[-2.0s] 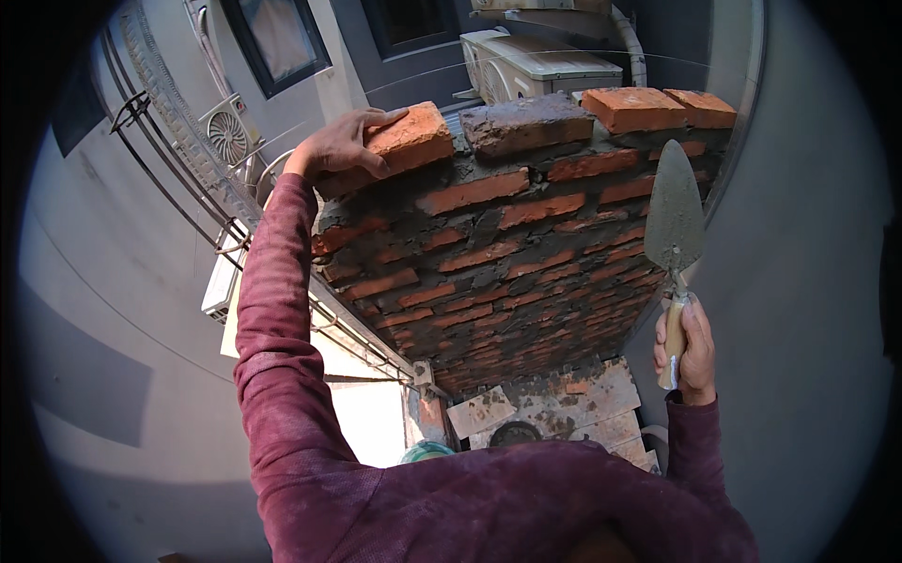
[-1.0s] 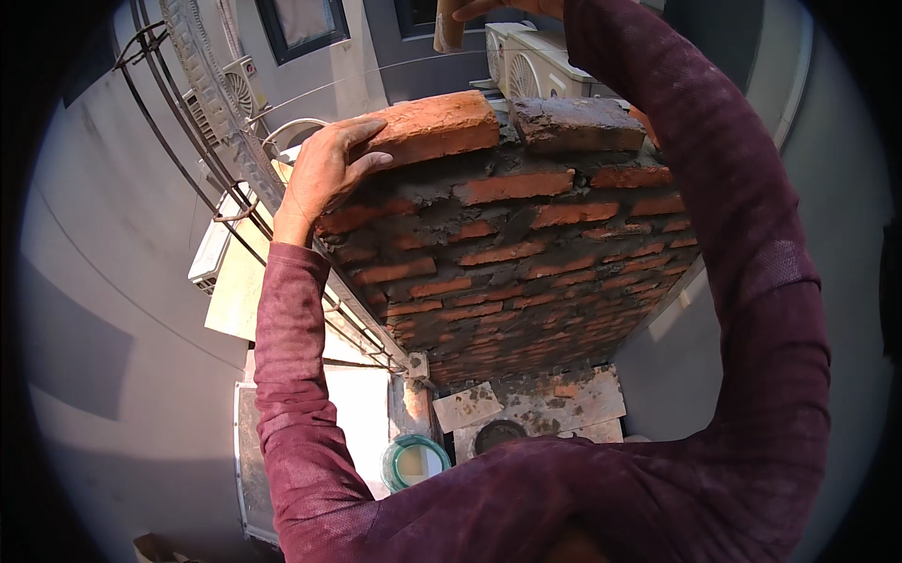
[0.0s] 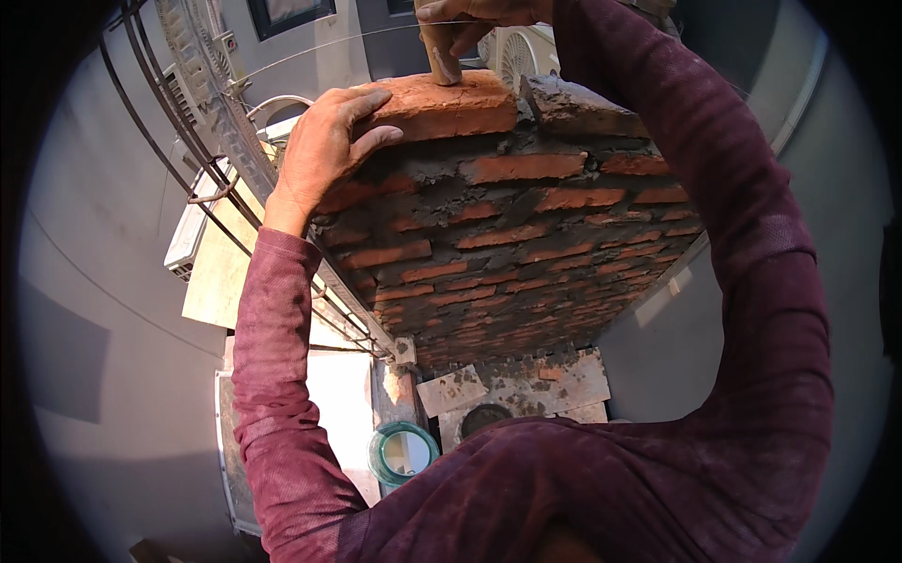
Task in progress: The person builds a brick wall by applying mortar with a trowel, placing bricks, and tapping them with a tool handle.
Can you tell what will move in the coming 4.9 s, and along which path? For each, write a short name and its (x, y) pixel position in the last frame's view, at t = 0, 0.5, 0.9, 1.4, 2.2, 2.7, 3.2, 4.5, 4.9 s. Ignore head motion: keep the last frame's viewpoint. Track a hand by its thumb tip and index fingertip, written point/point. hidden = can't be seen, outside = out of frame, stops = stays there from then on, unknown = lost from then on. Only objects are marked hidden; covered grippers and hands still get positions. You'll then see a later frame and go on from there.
steel trowel with wooden handle: (438, 42) (438, 26) (418, 33) (402, 19) (374, 34) (577, 46) (769, 143) (519, 126) (495, 126)
whole orange brick: (437, 107) (433, 107) (424, 111) (430, 109) (427, 109) (439, 109) (436, 111) (375, 464) (376, 457)
left hand: (398, 132)/(384, 94) (384, 134)/(371, 83) (377, 143)/(353, 97) (384, 139)/(360, 97) (378, 137)/(356, 116) (428, 146)/(418, 55) (426, 139)/(455, 72) (381, 473)/(367, 451) (380, 464)/(369, 444)
right hand: (413, 13)/(419, 19) outside outside outside (356, 16)/(356, 20) unknown

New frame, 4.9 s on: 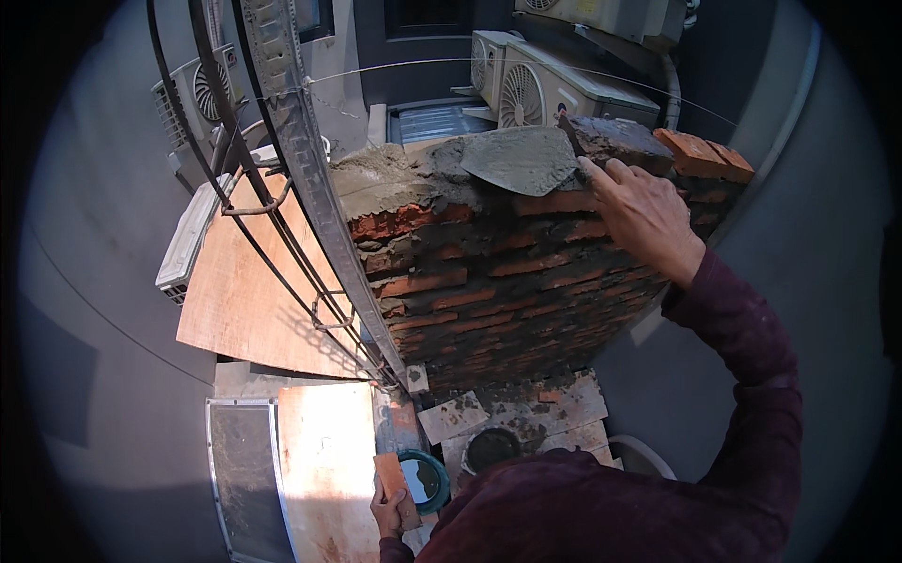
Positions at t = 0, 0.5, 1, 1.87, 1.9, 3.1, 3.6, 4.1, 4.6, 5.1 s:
steel trowel with wooden handle: (543, 163) (556, 168) (542, 161) (546, 157) (549, 161) (528, 173) (572, 219) (599, 228) (615, 257) (550, 126)
whole orange brick: (396, 487) (397, 500) (394, 502) (397, 510) (397, 509) (396, 515) (399, 528) (415, 547) (413, 544) (413, 520)
left hand: (401, 493)/(387, 474) (402, 506)/(385, 487) (399, 507)/(383, 489) (403, 515)/(388, 498) (404, 515)/(389, 497) (400, 516)/(383, 502) (399, 531)/(389, 521) (414, 547)/(410, 541) (407, 545)/(411, 543) (416, 525)/(412, 515)
right hand: (596, 204)/(593, 168) (613, 216)/(609, 183) (610, 202)/(607, 172) (594, 203)/(605, 168) (600, 205)/(606, 173) (568, 229)/(579, 209) (559, 231)/(579, 226) (587, 255)/(592, 221) (609, 274)/(604, 260) (583, 169)/(598, 154)

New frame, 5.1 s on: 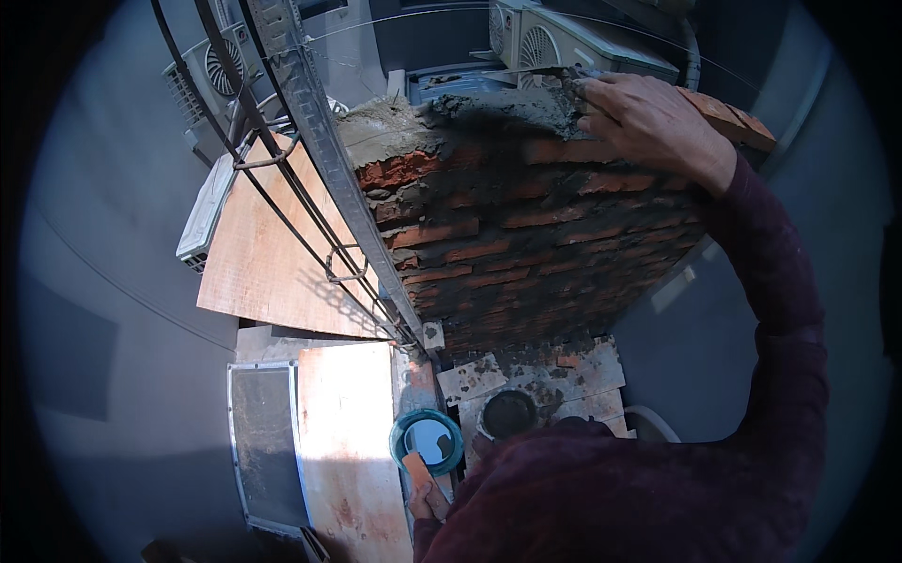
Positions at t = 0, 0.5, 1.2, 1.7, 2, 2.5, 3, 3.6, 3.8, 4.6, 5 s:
steel trowel with wooden handle: (550, 75) (469, 71) (551, 113) (524, 99) (643, 134) (737, 225) (716, 69) (490, 17) (493, 16) (506, 24) (499, 16)
whole orange brick: (424, 481) (420, 468) (412, 450) (427, 415) (466, 275) (509, 88) (499, 92) (494, 94) (497, 95) stops
left hand: (426, 486)/(423, 477) (420, 470)/(422, 459) (416, 458)/(405, 437) (438, 442)/(410, 401) (453, 351)/(432, 252) (481, 119)/(489, 62) (477, 127)/(482, 61) (443, 118)/(437, 84) (441, 119)/(439, 81) (449, 121)/(440, 91) (454, 122)/(443, 87)
right hand: (585, 115)/(601, 101) (552, 122)/(538, 76) (591, 181)/(607, 171) (565, 159)/(585, 158) (664, 215)/(676, 206) (743, 287)/(729, 292) (741, 30)/(714, 20) (479, 9)/(482, 1) outside (496, 12)/(500, 9) outside/(492, 0)

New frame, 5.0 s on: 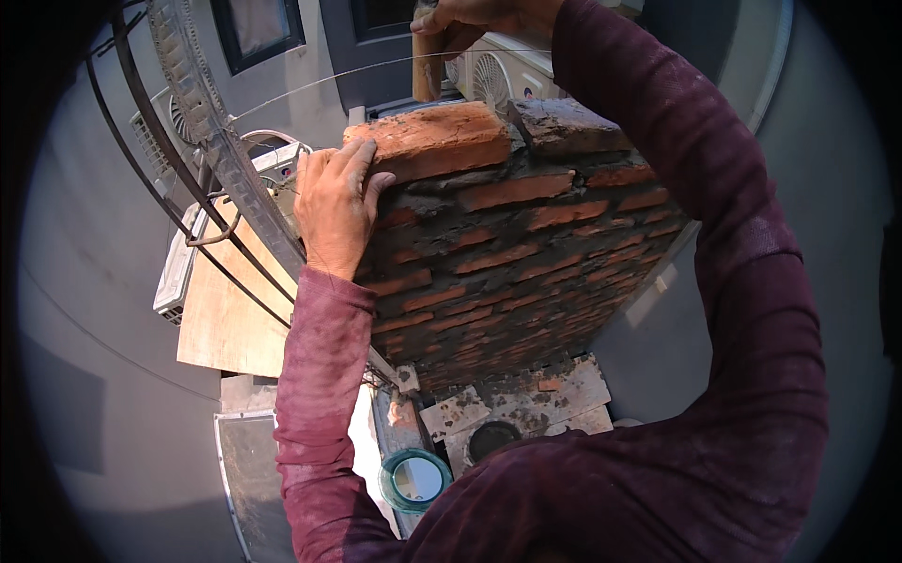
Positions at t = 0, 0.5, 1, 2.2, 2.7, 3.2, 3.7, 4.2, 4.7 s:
steel trowel with wooden handle: (427, 53) (407, 71) (414, 58) (407, 68) (619, 58) (505, 198) (523, 217) (472, 242) (645, 332)
left hand: (387, 176)/(372, 141) (377, 177)/(361, 141) (386, 176)/(369, 140) (377, 182)/(354, 109) (379, 129)/(378, 123) (425, 146)/(413, 123) (532, 260)/(543, 226) (433, 402)/(426, 381) (417, 535)/(412, 526)
right hand: (417, 33)/(419, 38) (390, 66)/(404, 69) (396, 41)/(405, 48) (384, 56)/(391, 56) (619, 104)/(597, 106) (564, 235)/(576, 229) (564, 268)/(567, 260) (520, 287)/(532, 281) (650, 357)/(658, 370)

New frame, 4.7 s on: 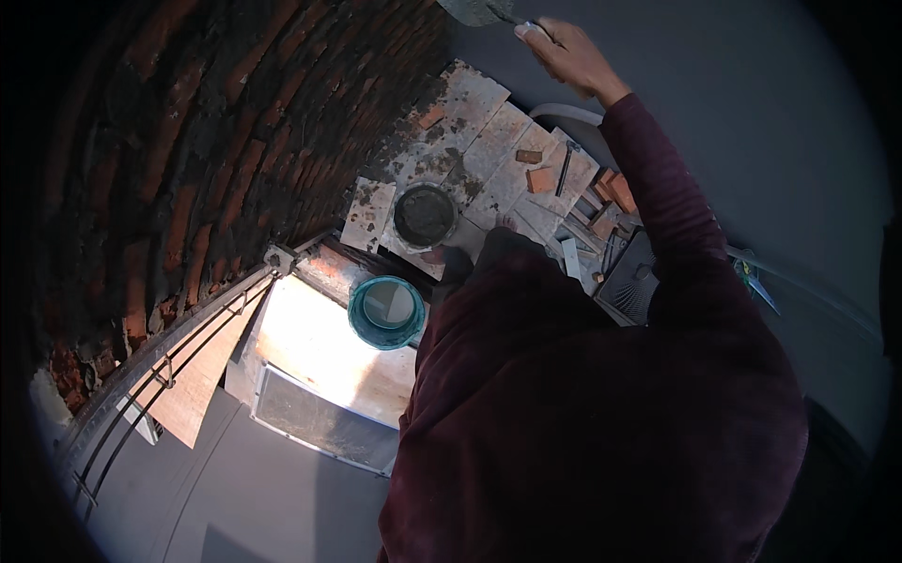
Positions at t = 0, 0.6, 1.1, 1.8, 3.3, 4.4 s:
steel trowel with wooden handle: (486, 10) (588, 233) (494, 271) (496, 250) (549, 211) (466, 131)
half brick with gray mortar stains: (540, 180) (540, 180) (540, 180) (540, 180) (498, 172) (93, 425)
left hand: (424, 367)/(415, 358) (457, 267)/(454, 261) (454, 221)/(453, 219) (525, 202)/(537, 172) (483, 180)/(488, 180) (110, 420)/(88, 393)
right hand: (517, 38)/(542, 50) (570, 246)/(570, 251) (479, 300)/(479, 304) (484, 258)/(483, 265) (535, 248)/(542, 248) (508, 169)/(510, 156)

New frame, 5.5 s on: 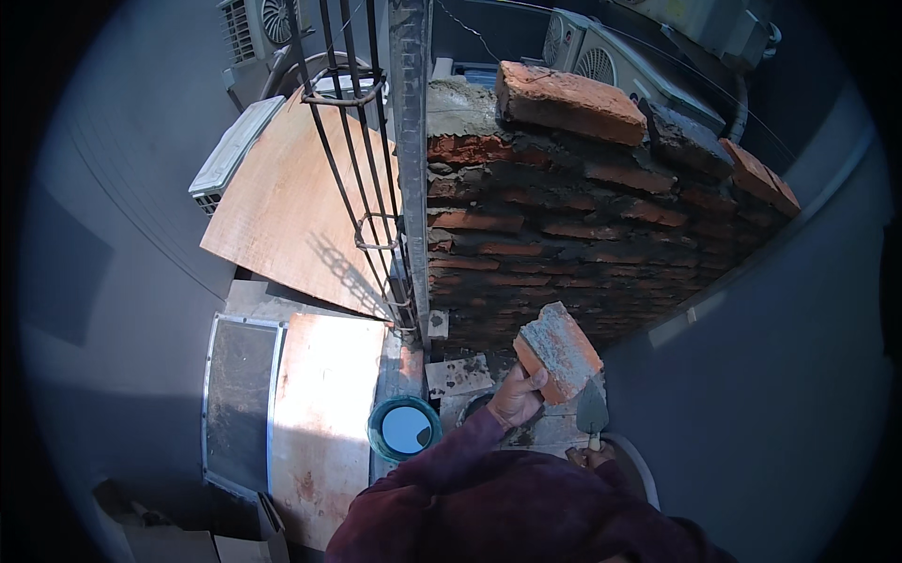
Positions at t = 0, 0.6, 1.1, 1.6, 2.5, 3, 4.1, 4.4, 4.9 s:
steel trowel with wooden handle: (593, 419) (658, 327) (635, 324) (635, 477) (585, 450) (578, 482) (666, 302) (740, 144) outside
half brick with gray mortar stains: (560, 352) (581, 370) (582, 373) (511, 433) (533, 463) (544, 458) hidden hidden hidden
small orange-brown brick fragment: (576, 455) (576, 455) (576, 455) (576, 455) (576, 455) (555, 475) (620, 334) (654, 225) outside
left hand: (543, 372)/(551, 344) (560, 394)/(576, 359) (573, 395)/(579, 364) (509, 439)/(509, 429) (533, 472)/(531, 463) (542, 462)/(536, 450) (631, 368)/(605, 358) (667, 298)/(626, 262) (438, 190)/(372, 169)
right hand: (579, 449)/(587, 450) (617, 386)/(619, 367) (598, 390)/(606, 366) (610, 477)/(607, 479) (575, 473)/(583, 463) (574, 480)/(578, 477) (629, 407)/(663, 349) (675, 311)/(697, 204) outside

